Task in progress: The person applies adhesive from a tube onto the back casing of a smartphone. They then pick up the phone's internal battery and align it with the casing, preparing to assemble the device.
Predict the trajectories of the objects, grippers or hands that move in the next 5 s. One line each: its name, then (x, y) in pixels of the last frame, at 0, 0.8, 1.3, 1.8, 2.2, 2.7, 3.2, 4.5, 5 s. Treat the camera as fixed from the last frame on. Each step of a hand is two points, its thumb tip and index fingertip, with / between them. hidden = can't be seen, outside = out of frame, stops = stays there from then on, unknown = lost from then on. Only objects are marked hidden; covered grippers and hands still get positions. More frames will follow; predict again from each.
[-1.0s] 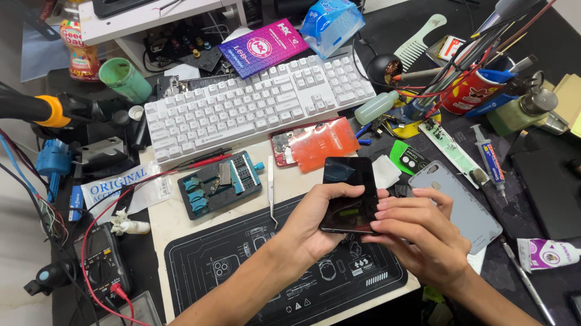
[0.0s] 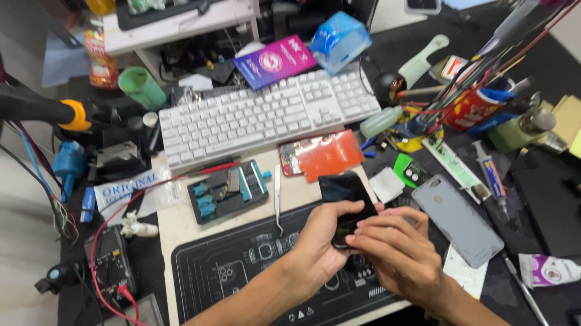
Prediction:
phone screen assembly with orange flex cable: (350, 210) (328, 191) (359, 158) (351, 161) (349, 165) (358, 175) (348, 174) (383, 228) (346, 182)
grey phone back cover: (458, 220) (458, 220) (458, 220) (458, 220) (458, 220) (458, 220) (458, 220) (574, 216) (525, 224)
left hand: (359, 202)/(373, 205) (337, 185)/(345, 181) (351, 171)/(350, 158) (347, 166)/(352, 157) (346, 167)/(351, 162) (358, 180)/(362, 172) (346, 176)/(350, 167) (380, 226)/(384, 223) (339, 181)/(346, 169)
right hand: (356, 246)/(354, 236) (358, 245)/(349, 222) (392, 195)/(393, 187) (385, 196)/(376, 184) (380, 202)/(372, 188) (376, 214)/(372, 196) (426, 189)/(419, 162) (548, 233)/outside (501, 244)/(532, 194)

